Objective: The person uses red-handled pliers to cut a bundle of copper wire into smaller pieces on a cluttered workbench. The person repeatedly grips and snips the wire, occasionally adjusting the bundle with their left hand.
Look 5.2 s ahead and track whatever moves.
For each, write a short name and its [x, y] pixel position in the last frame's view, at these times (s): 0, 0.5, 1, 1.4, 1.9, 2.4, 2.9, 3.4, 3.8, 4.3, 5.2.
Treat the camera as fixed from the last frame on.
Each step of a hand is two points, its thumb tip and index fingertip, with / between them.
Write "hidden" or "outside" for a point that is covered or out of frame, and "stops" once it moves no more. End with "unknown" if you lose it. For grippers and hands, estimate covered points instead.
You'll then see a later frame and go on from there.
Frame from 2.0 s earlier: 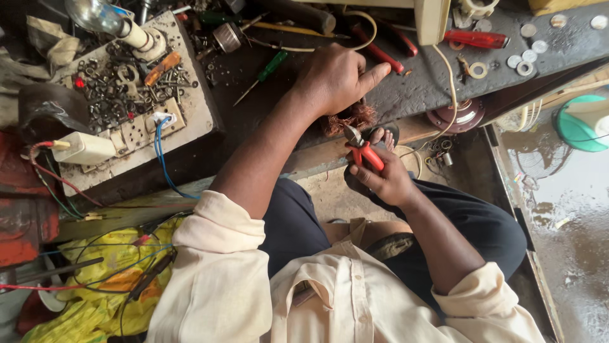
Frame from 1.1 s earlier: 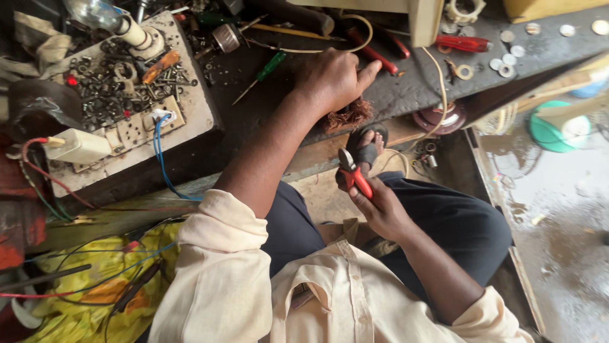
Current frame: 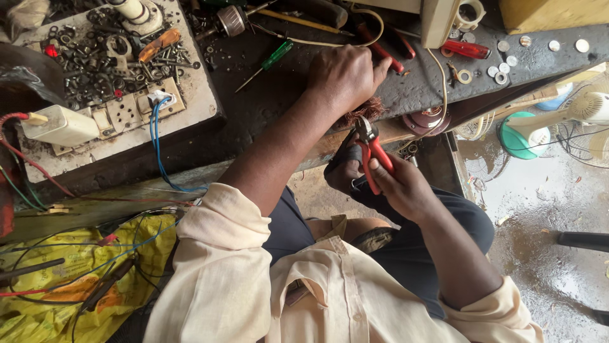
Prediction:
red-handled cutting pliers: [371, 147] [367, 147] [359, 152] [355, 148] [359, 146] [358, 149] [356, 149] [363, 153] [365, 155] [369, 146] [367, 149]
copper wire bundle: [362, 105] [355, 108] [351, 116] [352, 110] [350, 110] [349, 113] [352, 114] [355, 111] stops
left hand: [390, 61]/[358, 76] [388, 68]/[356, 82] [389, 75]/[354, 86] [388, 69]/[356, 81] [384, 69]/[351, 81] [385, 71]/[353, 83] [388, 70]/[358, 85] [388, 68]/[357, 80] [389, 67]/[357, 79] [390, 68]/[359, 81] [392, 76]/[359, 83]
right hand: [370, 164]/[366, 165] [359, 169]/[357, 168] [354, 168]/[353, 154] [350, 165]/[346, 153] [361, 163]/[352, 163] [350, 164]/[350, 154] [341, 156]/[344, 150] [364, 167]/[348, 156] [361, 172]/[363, 164] [366, 167]/[371, 159] [359, 167]/[357, 168]

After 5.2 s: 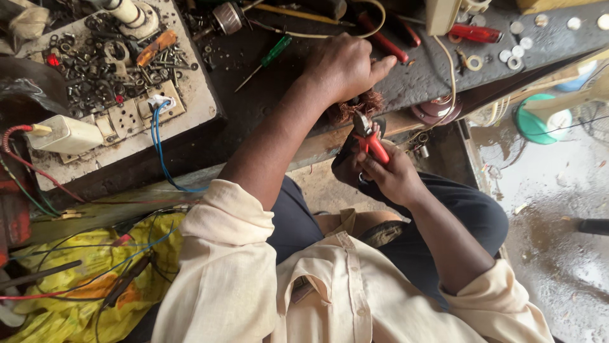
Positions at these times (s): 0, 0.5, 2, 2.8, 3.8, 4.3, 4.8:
red-handled cutting pliers: [368, 139] [363, 141] [414, 122] [374, 71] stops
copper wire bundle: [356, 100] [355, 106] [342, 86] [340, 77] [345, 84] [340, 84] [338, 90]
left hand: [392, 61]/[358, 70] [382, 67]/[357, 66] [349, 125]/[336, 84] [341, 120]/[338, 89] [347, 120]/[337, 91] [345, 121]/[335, 95] [350, 122]/[331, 99]
right hand: [360, 158]/[358, 158] [351, 156]/[354, 144] [398, 150]/[417, 117] [347, 115]/[350, 101] [352, 115]/[351, 97] [354, 108]/[352, 102] [353, 121]/[359, 107]

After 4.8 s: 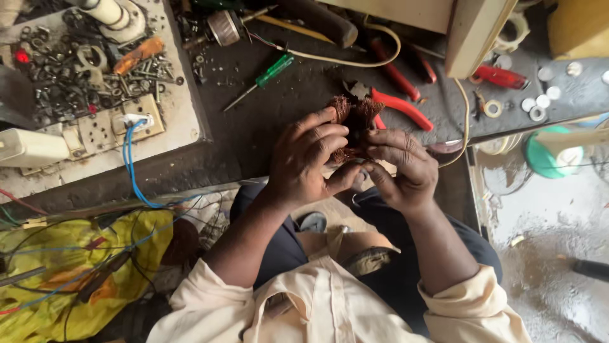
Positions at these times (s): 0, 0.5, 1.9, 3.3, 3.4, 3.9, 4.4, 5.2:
copper wire bundle: [352, 126] [353, 126] [356, 125] [362, 128] [360, 129] [360, 127] [357, 124] [380, 131]
left hand: [360, 164]/[343, 137] [360, 156]/[342, 139] [349, 154]/[346, 133] [353, 154]/[349, 137] [352, 154]/[347, 137] [352, 152]/[349, 135] [353, 155]/[350, 136] [365, 163]/[362, 144]
right hand: [363, 161]/[373, 148] [368, 162]/[372, 150] [358, 157]/[374, 142] [433, 156]/[456, 144] [510, 132]/[524, 128] [519, 111]/[530, 105] [366, 165]/[378, 153] [396, 156]/[407, 148]

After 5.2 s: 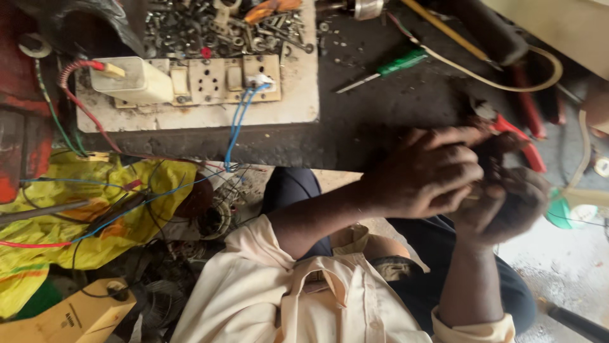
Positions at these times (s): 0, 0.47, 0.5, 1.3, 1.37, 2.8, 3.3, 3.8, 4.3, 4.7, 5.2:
red-handled cutting pliers: [509, 131] [509, 131] [509, 131] [509, 131] [509, 131] [509, 131] [515, 131] [514, 166] [504, 215] [400, 212] [440, 223]
copper wire bundle: [495, 162] [499, 154] [499, 153] [489, 161] [490, 162] [511, 163] [507, 165] [505, 170] [499, 167] [503, 165] [504, 161]
left hand: [468, 190]/[477, 171] [472, 195]/[484, 177] [471, 195]/[484, 177] [463, 193]/[474, 173] [465, 191]/[474, 175] [481, 189]/[499, 171] [475, 186]/[494, 168] [478, 195]/[492, 174] [473, 189]/[487, 171] stops
right hand: [505, 193]/[510, 186] [507, 195]/[515, 187] [507, 195]/[517, 188] [512, 191]/[534, 178] [509, 171]/[533, 166] [536, 292]/[583, 303] [493, 167]/[545, 137] [487, 193]/[534, 171] [473, 239]/[499, 216] [391, 231]/[389, 213] [431, 247]/[424, 223]

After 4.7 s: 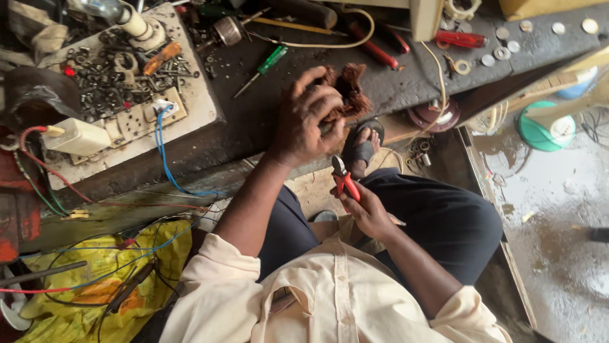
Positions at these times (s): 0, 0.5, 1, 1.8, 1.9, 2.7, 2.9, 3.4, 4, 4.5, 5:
red-handled cutting pliers: [345, 179] [357, 165] [359, 151] [361, 147] [360, 150] [358, 150] [356, 155] [359, 155] [355, 145] [352, 148] [352, 150]
copper wire bundle: [344, 92] [347, 91] [346, 95] [346, 96] [346, 96] [355, 98] [354, 101] [355, 104] [348, 101] [341, 101] [340, 101]
left hand: [341, 118]/[337, 101] [344, 118]/[341, 100] [340, 124]/[339, 103] [343, 124]/[340, 103] [344, 125]/[340, 104] [337, 122]/[344, 106] [333, 121]/[342, 108] [338, 123]/[343, 112] [338, 122]/[339, 105] [336, 124]/[337, 106] unknown
right hand: [345, 198]/[340, 185] [358, 186]/[352, 173] [359, 168]/[355, 165] [361, 164]/[357, 157] [362, 166]/[358, 160] [357, 168]/[354, 162] [356, 168]/[357, 174] [361, 168]/[357, 176] [352, 164]/[352, 157] [345, 161]/[350, 154] [344, 160]/[349, 149]

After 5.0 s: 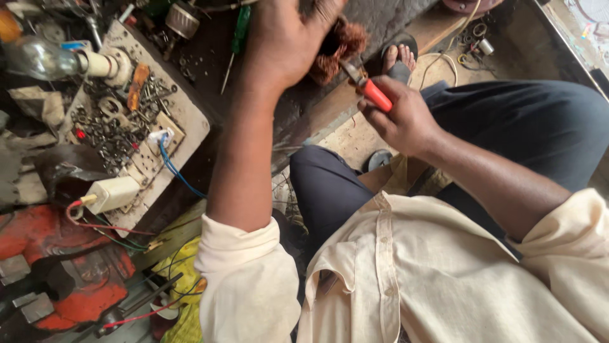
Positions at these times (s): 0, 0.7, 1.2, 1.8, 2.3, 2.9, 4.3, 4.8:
red-handled cutting pliers: [369, 90] [359, 97] [362, 93] [357, 93] [358, 98] [360, 106] [362, 92] [363, 85]
copper wire bundle: [328, 41] [325, 44] [324, 46] [325, 44] [325, 48] [328, 54] [332, 54] [334, 57]
right hand: [362, 107]/[365, 91] [357, 120]/[357, 106] [359, 116]/[365, 110] [354, 116]/[358, 112] [354, 117]/[358, 104] [355, 128]/[357, 111] [359, 110]/[353, 97] [353, 102]/[355, 96]

